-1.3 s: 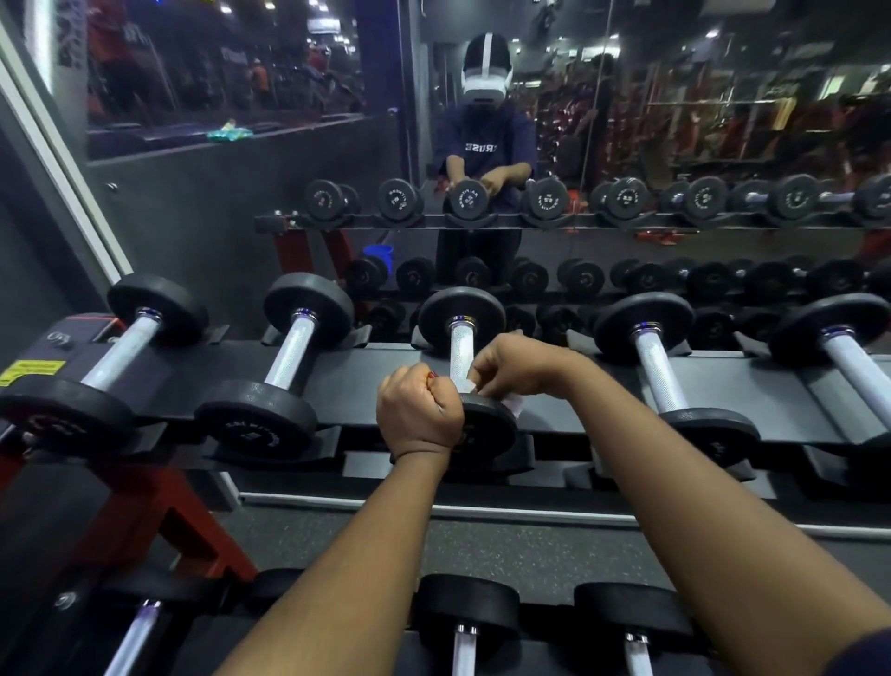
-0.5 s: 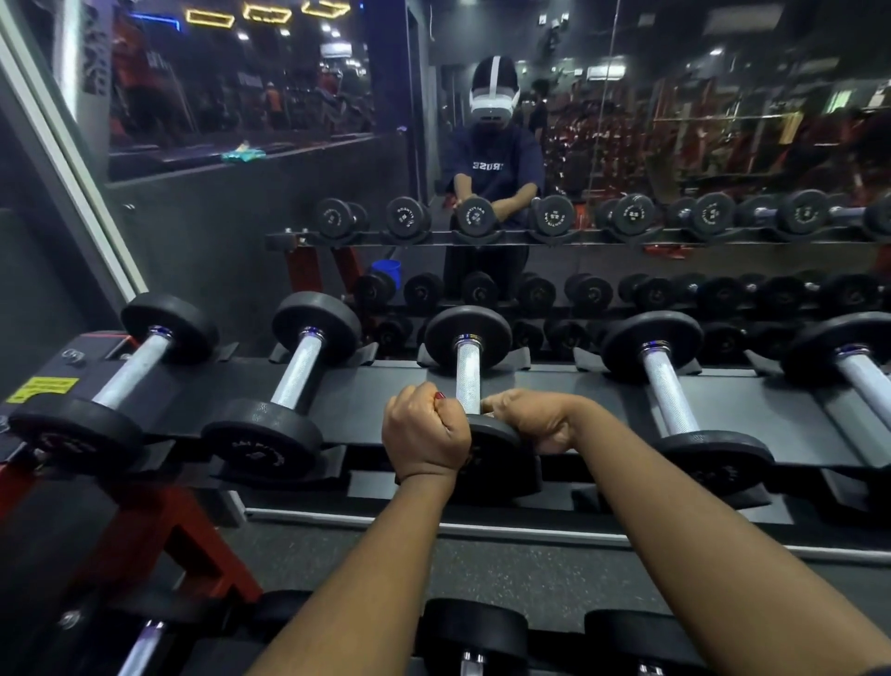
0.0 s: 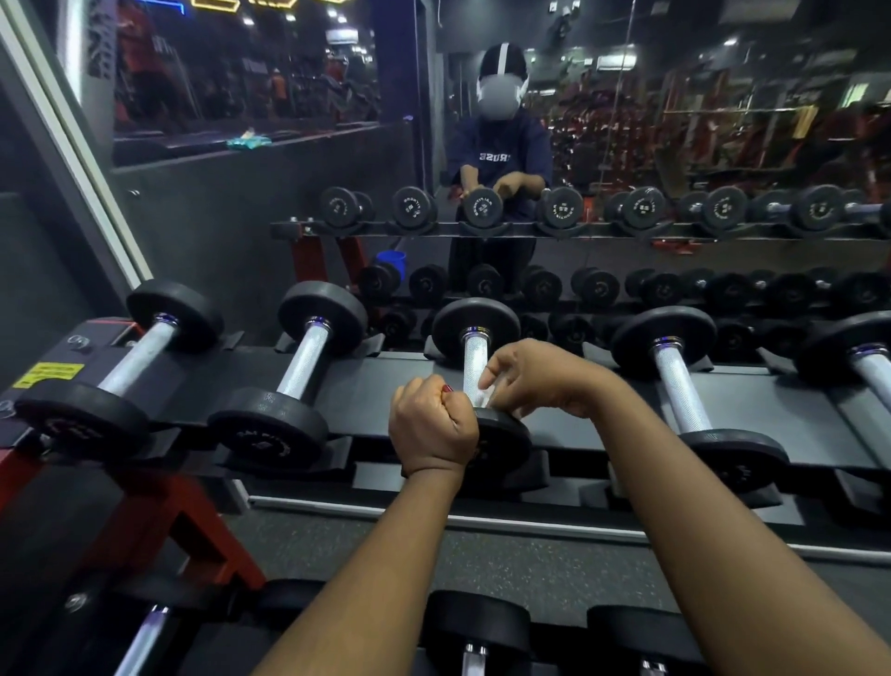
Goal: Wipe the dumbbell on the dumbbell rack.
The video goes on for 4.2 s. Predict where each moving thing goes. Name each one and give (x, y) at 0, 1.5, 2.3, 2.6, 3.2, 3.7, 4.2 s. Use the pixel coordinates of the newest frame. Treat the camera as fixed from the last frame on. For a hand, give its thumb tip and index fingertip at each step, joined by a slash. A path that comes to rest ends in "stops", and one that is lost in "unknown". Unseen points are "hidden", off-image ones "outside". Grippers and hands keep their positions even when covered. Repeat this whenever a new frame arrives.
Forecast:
white wipe: (486, 396) (501, 382) (580, 407) (619, 460) (741, 397) (718, 389) (696, 391)
left hand: (443, 391)/(444, 406) (443, 381)/(445, 395) (487, 406)/(503, 405) (547, 426)/(558, 433) (684, 384)/(689, 393) (683, 400)/(687, 394) (703, 402)/(704, 421)
right hand: (496, 410)/(483, 391) (490, 407)/(491, 410) (579, 442)/(584, 401) (654, 482)/(637, 465) (769, 398)/(763, 403) (714, 396)/(711, 377) (688, 393)/(695, 380)

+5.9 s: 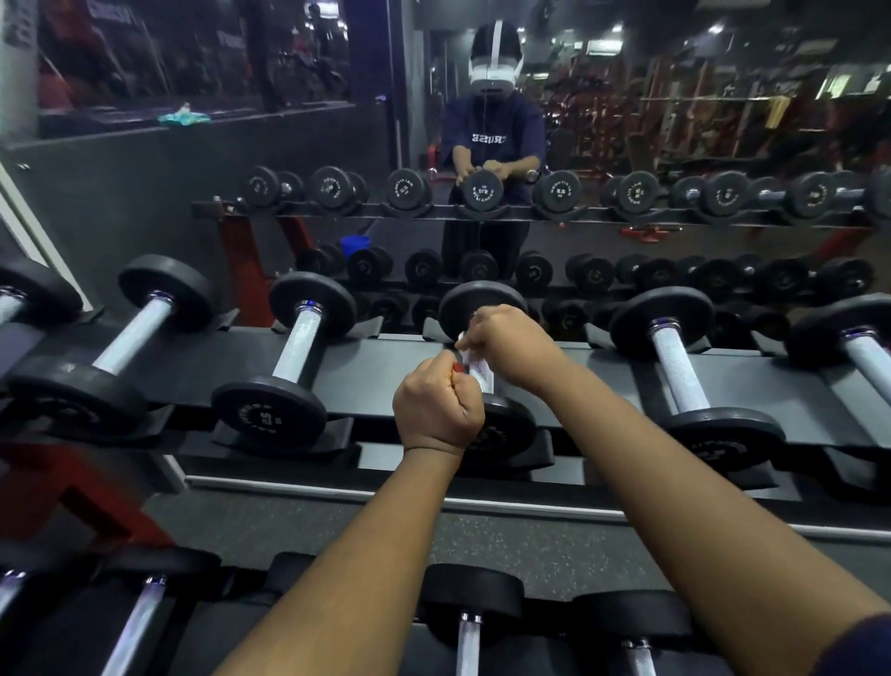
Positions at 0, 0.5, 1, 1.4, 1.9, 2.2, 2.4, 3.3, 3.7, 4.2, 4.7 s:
white wipe: (464, 348) (463, 347) (463, 345) (456, 327) (487, 316) (484, 343) (496, 343) (430, 327) (462, 354) hidden hidden
right hand: (476, 348)/(458, 350) (461, 356)/(461, 362) (477, 343)/(482, 342) (468, 319)/(464, 317) (500, 320)/(509, 313) (493, 360)/(475, 357) (498, 340)/(487, 353) (438, 325)/(434, 329) (462, 351)/(456, 347) (472, 390)/(463, 395) (500, 400)/(506, 393)

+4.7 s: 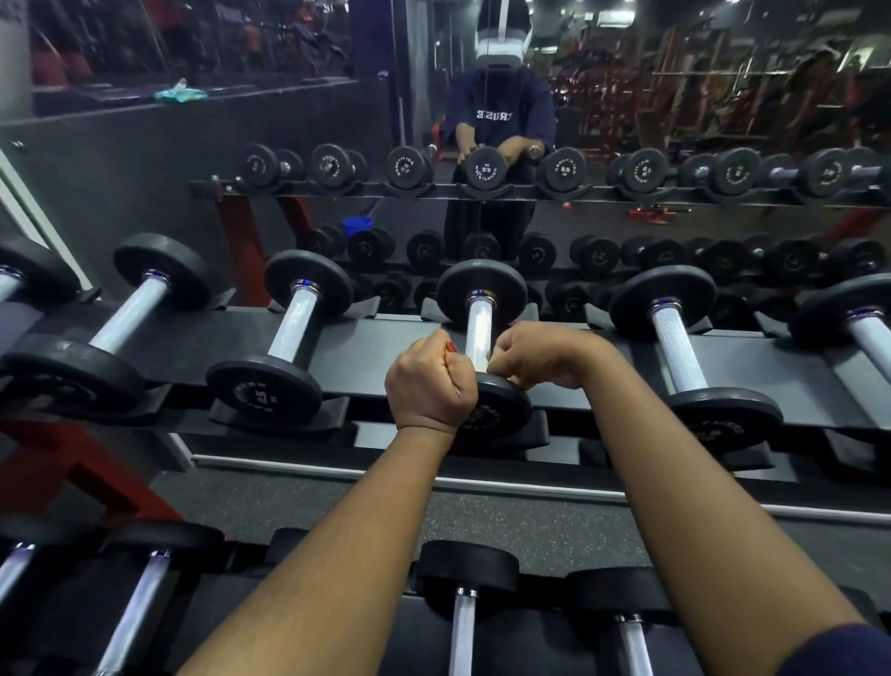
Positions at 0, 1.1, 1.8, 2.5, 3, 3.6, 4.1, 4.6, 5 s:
white wipe: hidden hidden (466, 342) (494, 359) (536, 364) (604, 432) (752, 433) (797, 364) (721, 357)
left hand: (448, 353)/(449, 367) (446, 359)/(431, 331) (448, 362)/(446, 350) (443, 359)/(443, 365) (463, 373)/(461, 377) (526, 442)/(542, 419) (670, 440)/(681, 410) (724, 427)/(708, 386) (718, 434)/(724, 404)
right hand: (496, 380)/(502, 373) (467, 366)/(465, 345) (461, 352)/(453, 350) (496, 384)/(491, 378) (543, 383)/(536, 369) (613, 456)/(604, 445) (765, 450)/(764, 438) (815, 391)/(792, 388) (718, 368)/(714, 356)

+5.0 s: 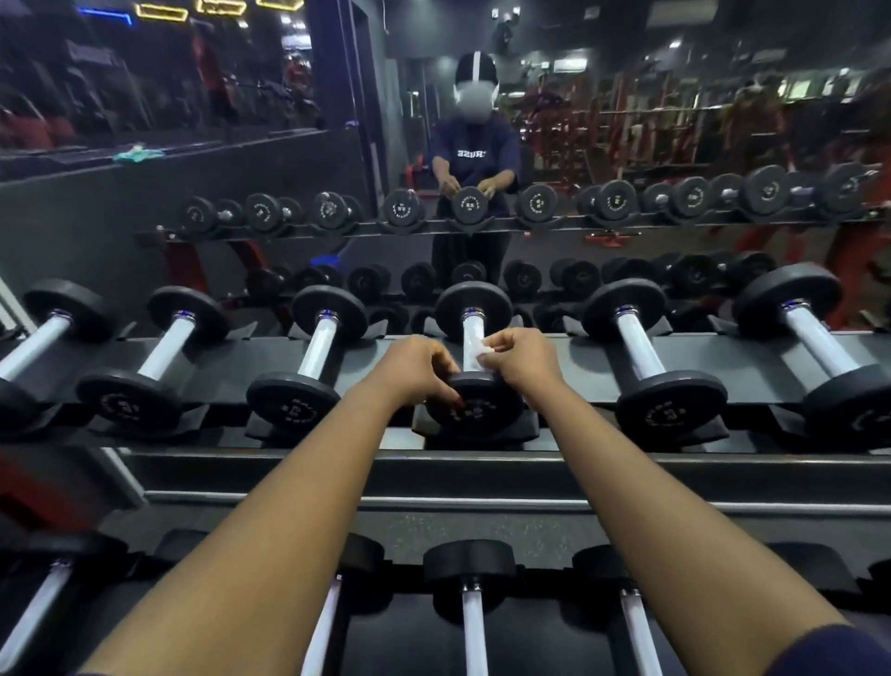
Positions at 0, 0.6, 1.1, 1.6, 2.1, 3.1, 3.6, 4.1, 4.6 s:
white wipe: (483, 350) (476, 315) (458, 349) (484, 369) (462, 338) hidden hidden (472, 310) (477, 332)
right hand: (479, 359)/(480, 349) (484, 314)/(486, 317) (484, 370)/(470, 363) (487, 381)/(485, 373) (463, 332)/(465, 333) (449, 343)/(458, 343) (456, 315)/(454, 318) (482, 303)/(489, 312) (480, 336)/(477, 333)

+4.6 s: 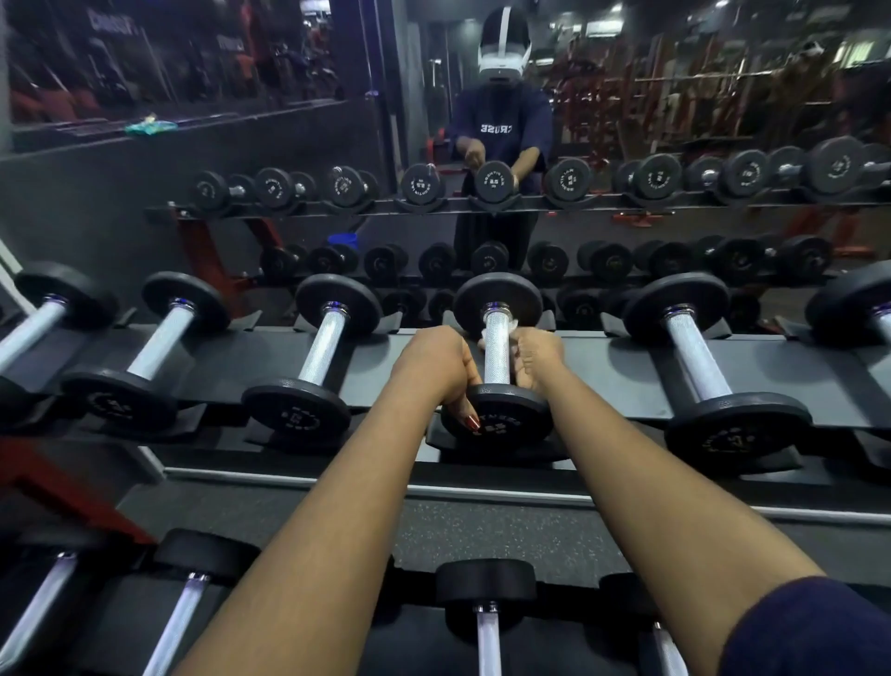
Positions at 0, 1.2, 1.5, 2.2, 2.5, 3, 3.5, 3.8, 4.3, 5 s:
white wipe: (504, 332) (485, 310) hidden hidden hidden (499, 372) (500, 347) (501, 333) (501, 314) (488, 321)
left hand: (472, 419)/(482, 398) (476, 423)/(482, 400) (460, 399)/(467, 388) (460, 397)/(466, 391) (440, 381)/(461, 385) (467, 421)/(466, 400) (448, 393)/(442, 370) (454, 399)/(443, 373) (441, 386)/(461, 382) (434, 390)/(454, 396)
right hand: (507, 336)/(504, 333) (498, 317)/(495, 322) (474, 375)/(466, 373) (527, 396)/(523, 401) (522, 409)/(502, 410) (509, 387)/(503, 369) (462, 391)/(469, 380) (462, 392)/(470, 393) (522, 328)/(513, 320) (496, 318)/(489, 328)

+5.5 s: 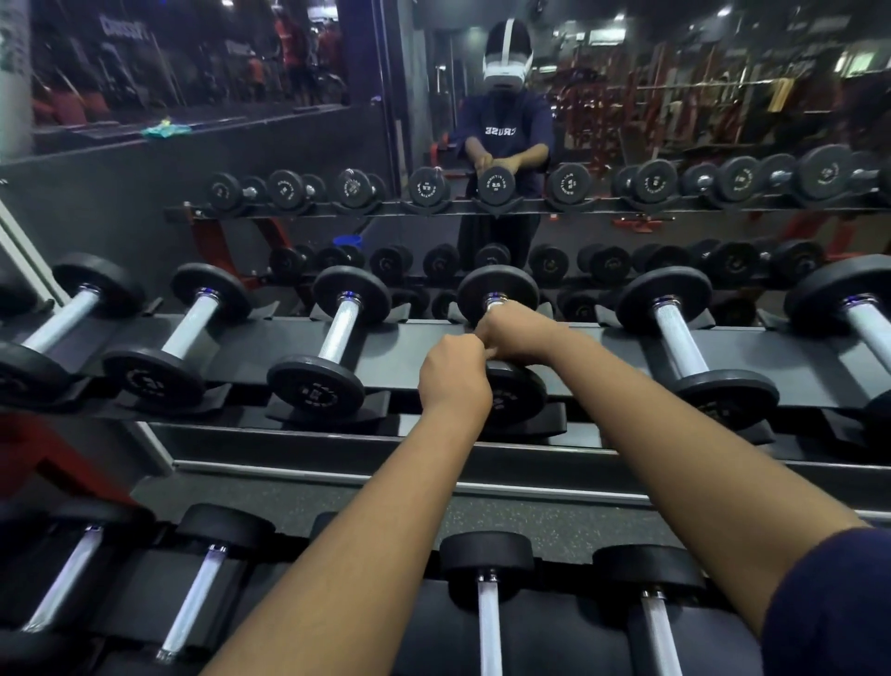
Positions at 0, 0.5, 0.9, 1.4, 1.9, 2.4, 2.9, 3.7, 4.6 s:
white wipe: (509, 325) (531, 342) (590, 369) (650, 479) (754, 488) (766, 403) (736, 347) (700, 341) (677, 319)
left hand: (451, 362)/(466, 364) (467, 375)/(481, 377) (599, 367)/(580, 359) (596, 487)/(618, 488) (756, 487)/(773, 483) (756, 405)/(768, 380) (717, 369)/(719, 345) (704, 348)/(705, 374) (696, 351)/(696, 377)
right hand: (482, 351)/(496, 361) (535, 342)/(530, 334) (586, 366)/(580, 369) (674, 456)/(656, 457) (740, 459)/(744, 451) (795, 405)/(781, 407) (768, 339)/(734, 321) (715, 363)/(717, 356) (672, 318)/(676, 307)

